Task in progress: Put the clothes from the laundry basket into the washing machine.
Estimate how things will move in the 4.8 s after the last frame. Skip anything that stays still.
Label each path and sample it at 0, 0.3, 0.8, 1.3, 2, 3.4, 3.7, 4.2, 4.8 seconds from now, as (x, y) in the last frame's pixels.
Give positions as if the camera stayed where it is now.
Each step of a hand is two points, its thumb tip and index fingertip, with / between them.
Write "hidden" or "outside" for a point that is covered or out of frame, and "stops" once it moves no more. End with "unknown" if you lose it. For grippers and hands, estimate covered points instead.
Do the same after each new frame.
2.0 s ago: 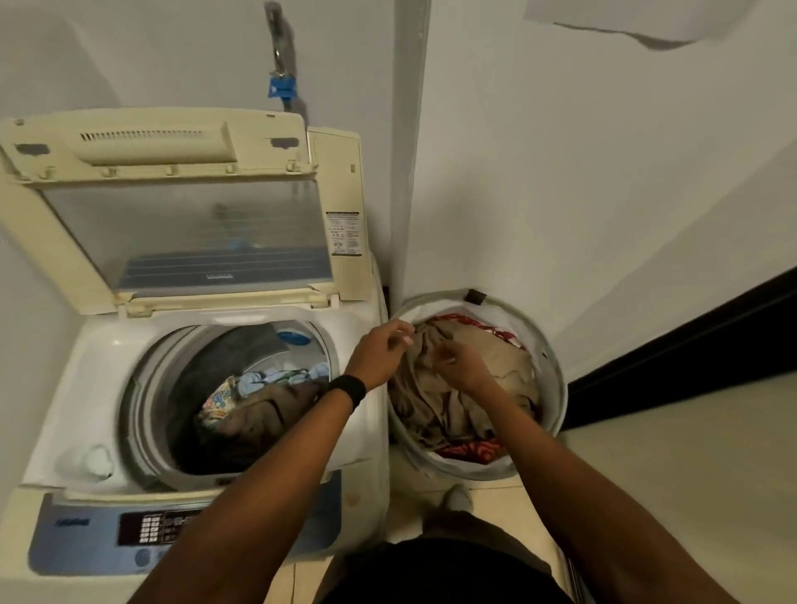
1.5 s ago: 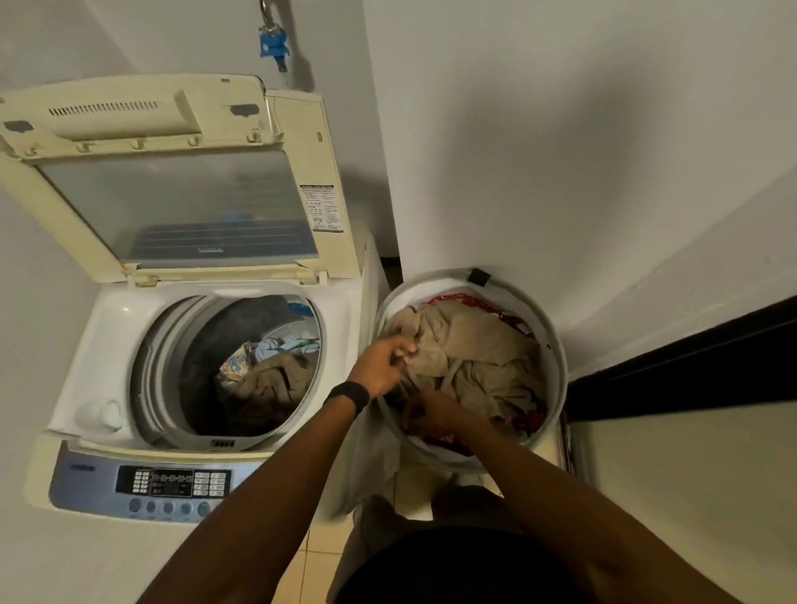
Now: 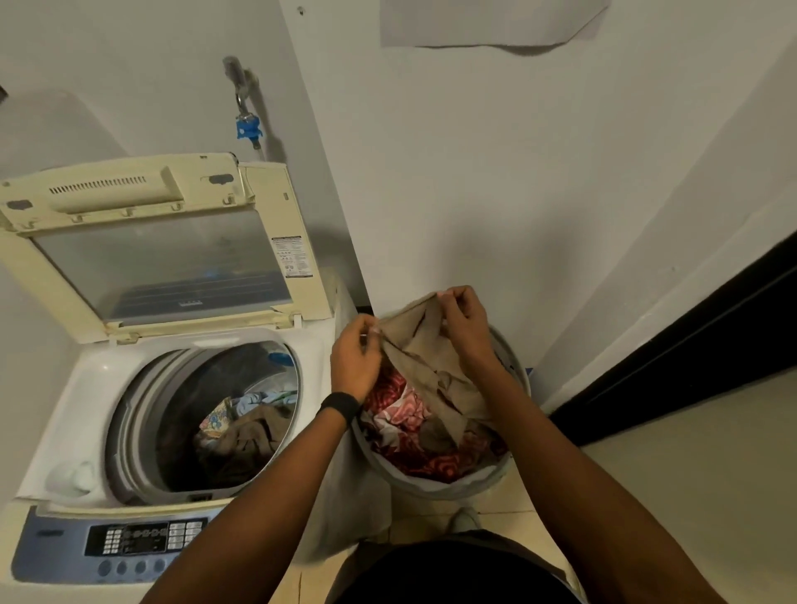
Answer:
tan cloth: (436, 364) (420, 356) (424, 333) (402, 310) (407, 328) (416, 327) (408, 339) (411, 331) (414, 338)
left hand: (376, 327)/(382, 329) (364, 280)/(371, 280) (412, 321)/(410, 301) (361, 233)/(359, 243) (369, 277)/(364, 298) (361, 229)/(346, 261) (362, 228)/(374, 263) (365, 239)/(368, 263) (364, 230)/(353, 258)
right hand: (442, 292)/(442, 302) (433, 271)/(443, 267) (435, 237)/(432, 243) (479, 206)/(477, 203) (445, 252)/(452, 233) (423, 272)/(444, 288) (389, 256)/(408, 268) (407, 254)/(411, 258) (413, 273)/(414, 281)

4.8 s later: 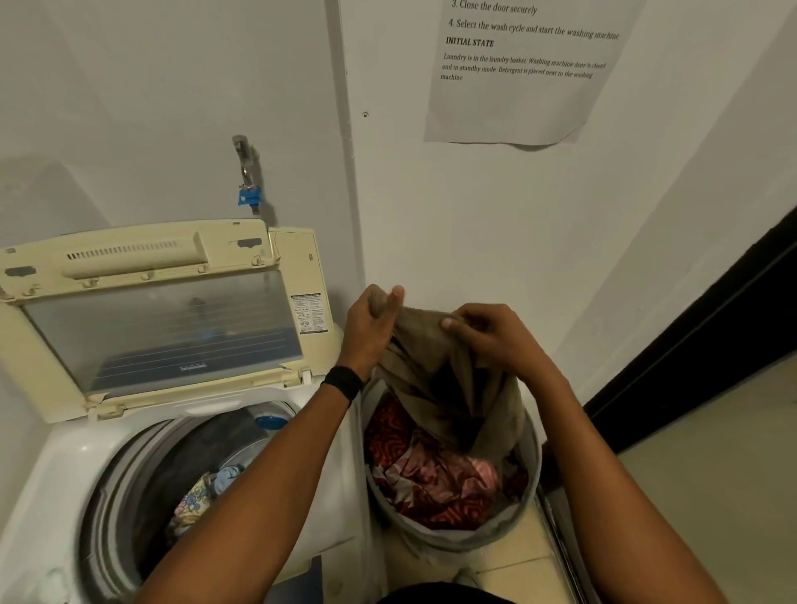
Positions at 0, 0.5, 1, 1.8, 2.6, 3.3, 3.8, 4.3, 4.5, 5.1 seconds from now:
tan cloth: (451, 380) (455, 378) (450, 378) (454, 372) (448, 373) (444, 381) (444, 393) (408, 353) (425, 354) (415, 334)
left hand: (403, 285)/(389, 310) (396, 288)/(393, 311) (403, 298)/(405, 293) (413, 297)/(389, 319) (410, 293)/(419, 298) (429, 295)/(418, 314) (423, 277)/(420, 306) (394, 224)/(395, 254) (402, 250)/(382, 256) (409, 264)/(402, 276)
right hand: (446, 321)/(446, 328) (453, 338)/(471, 349) (441, 329)/(451, 339) (445, 320)/(455, 331) (440, 298)/(443, 303) (432, 299)/(432, 293) (412, 317)/(428, 272) (411, 413)/(410, 382) (434, 368)/(438, 345) (432, 371)/(431, 333)

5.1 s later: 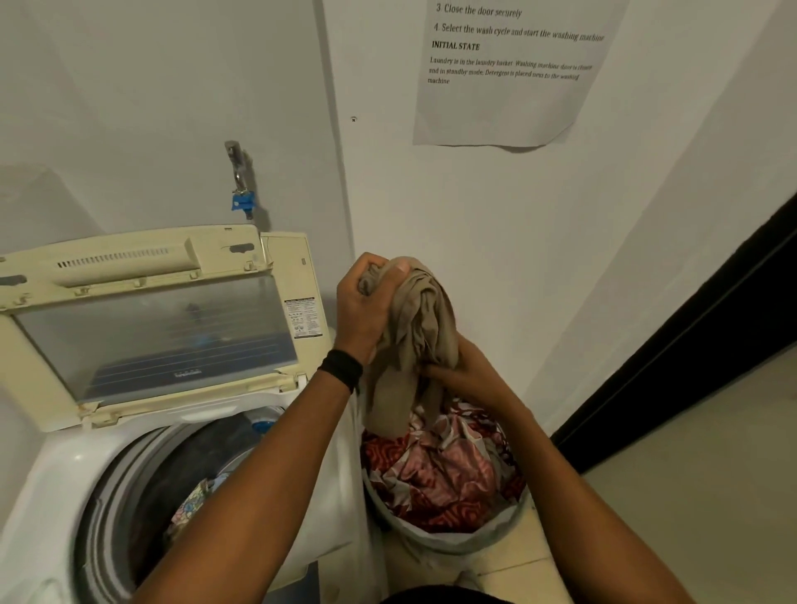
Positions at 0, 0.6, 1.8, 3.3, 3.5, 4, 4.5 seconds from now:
tan cloth: (411, 336) (342, 322) (233, 504) stops
red patterned curtain with eyelets: (442, 471) (442, 471) (442, 471) (449, 439) (448, 439) (441, 442) (459, 421)
left hand: (401, 267)/(395, 279) (283, 335)/(289, 330) (258, 423)/(261, 403) (435, 401)/(439, 407) (426, 379)/(431, 392) (429, 362)/(427, 362) (425, 466)/(394, 411)
right hand: (426, 374)/(426, 335) (340, 299)/(343, 292) (272, 433)/(269, 421) (458, 513)/(452, 473) (461, 441)/(453, 437) (428, 410)/(435, 389) (483, 358)/(470, 357)

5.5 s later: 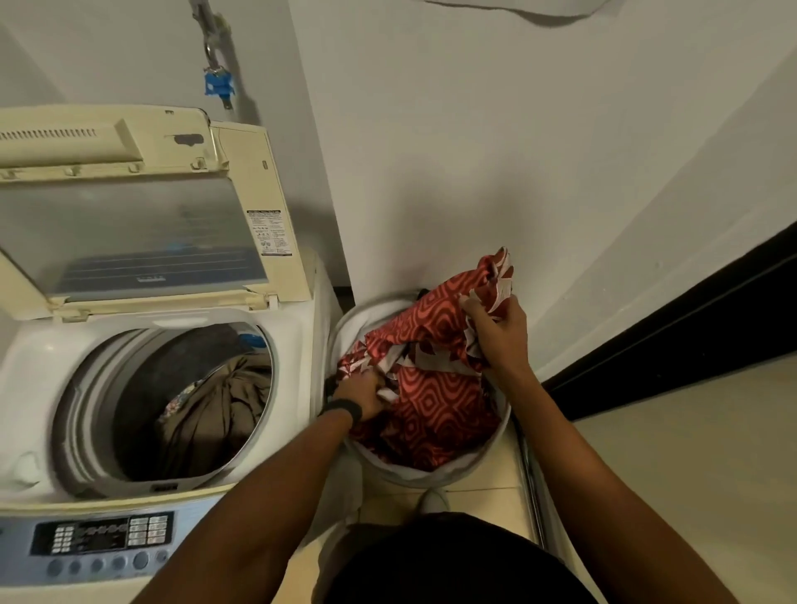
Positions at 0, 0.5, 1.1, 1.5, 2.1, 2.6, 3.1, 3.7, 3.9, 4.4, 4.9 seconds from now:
red patterned curtain with eyelets: (433, 367) (418, 366) (430, 363) (440, 349) (440, 333) (388, 343) (408, 348) (402, 350) (388, 353) (388, 358) (392, 339)
left hand: (390, 400)/(387, 385) (363, 251)/(376, 259) (415, 268)/(418, 267) (404, 363)/(386, 328) (351, 307)/(359, 317) (354, 253)/(368, 268) (372, 279)/(369, 264) (375, 288)/(369, 273) (377, 274)/(372, 268) (381, 281)/(384, 279) (372, 369)/(379, 338)
right hand: (465, 295)/(476, 292) (429, 382)/(439, 342) (420, 329)/(429, 305) (488, 298)/(465, 306) (520, 288)/(491, 288) (417, 335)/(460, 280) (447, 295)/(462, 285) (436, 348)/(460, 324) (417, 364)/(439, 383) (377, 356)/(378, 339) (452, 298)/(435, 324)

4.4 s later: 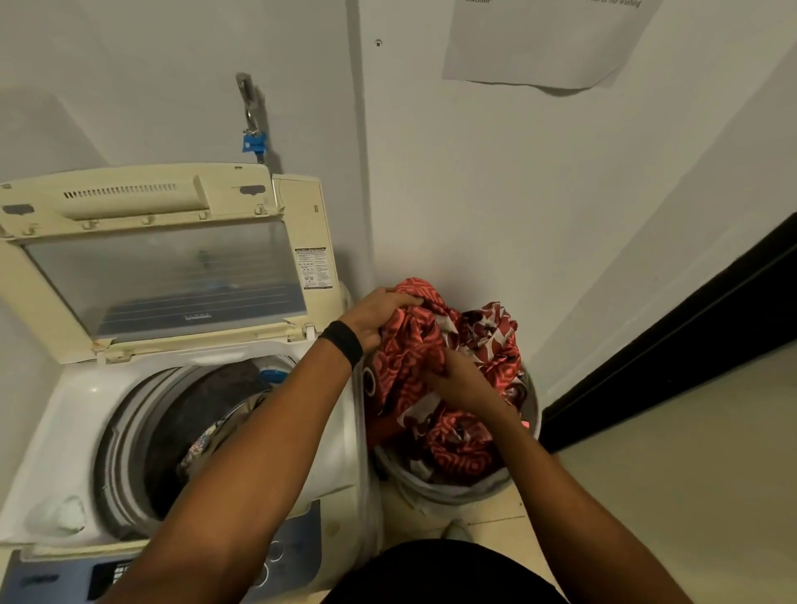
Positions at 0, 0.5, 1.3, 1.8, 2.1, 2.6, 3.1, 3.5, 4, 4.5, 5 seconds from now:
red patterned curtain with eyelets: (442, 371) (444, 354) (421, 387) (413, 409) (404, 394) (403, 393) (407, 383) (399, 404) (399, 392) (400, 377) (393, 391)
left hand: (424, 304)/(422, 304) (419, 386)/(420, 358) (383, 320)/(404, 325) (407, 366)/(418, 318) (380, 296)/(369, 295) (396, 301)/(404, 315) (379, 280)/(390, 296) (383, 293)/(407, 323) (373, 306)/(380, 303) (375, 291)/(391, 295) (385, 300)/(395, 308)
right hand: (420, 374)/(419, 359) (486, 317)/(469, 343) (383, 389)/(396, 338) (408, 359)/(399, 352) (415, 410)/(416, 385) (407, 328)/(410, 328) (400, 374)/(395, 346) (389, 352)/(375, 328) (372, 355)/(395, 318) (413, 298)/(428, 321) (401, 297)/(406, 306)

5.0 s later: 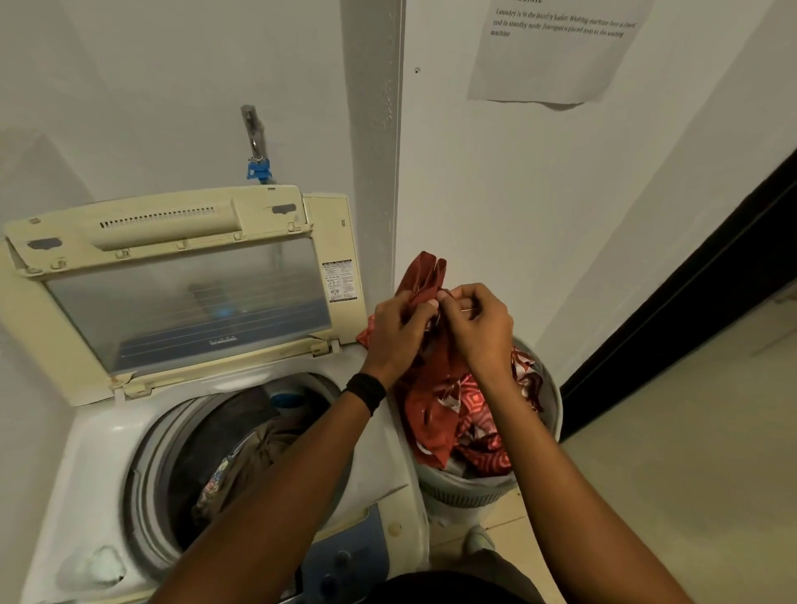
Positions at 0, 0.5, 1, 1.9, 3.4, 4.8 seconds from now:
red patterned curtain with eyelets: (448, 380) (450, 381) (463, 369) (453, 387) (461, 374) (448, 374)
left hand: (435, 296)/(438, 305) (426, 292)/(436, 307) (430, 299)/(428, 296) (439, 318)/(438, 327) (426, 312)/(413, 308) (412, 318)/(399, 296)
right hand: (445, 293)/(449, 301) (428, 324)/(429, 299) (416, 358)/(431, 335) (445, 334)/(458, 329) (411, 361)/(402, 333) (469, 359)/(476, 342)

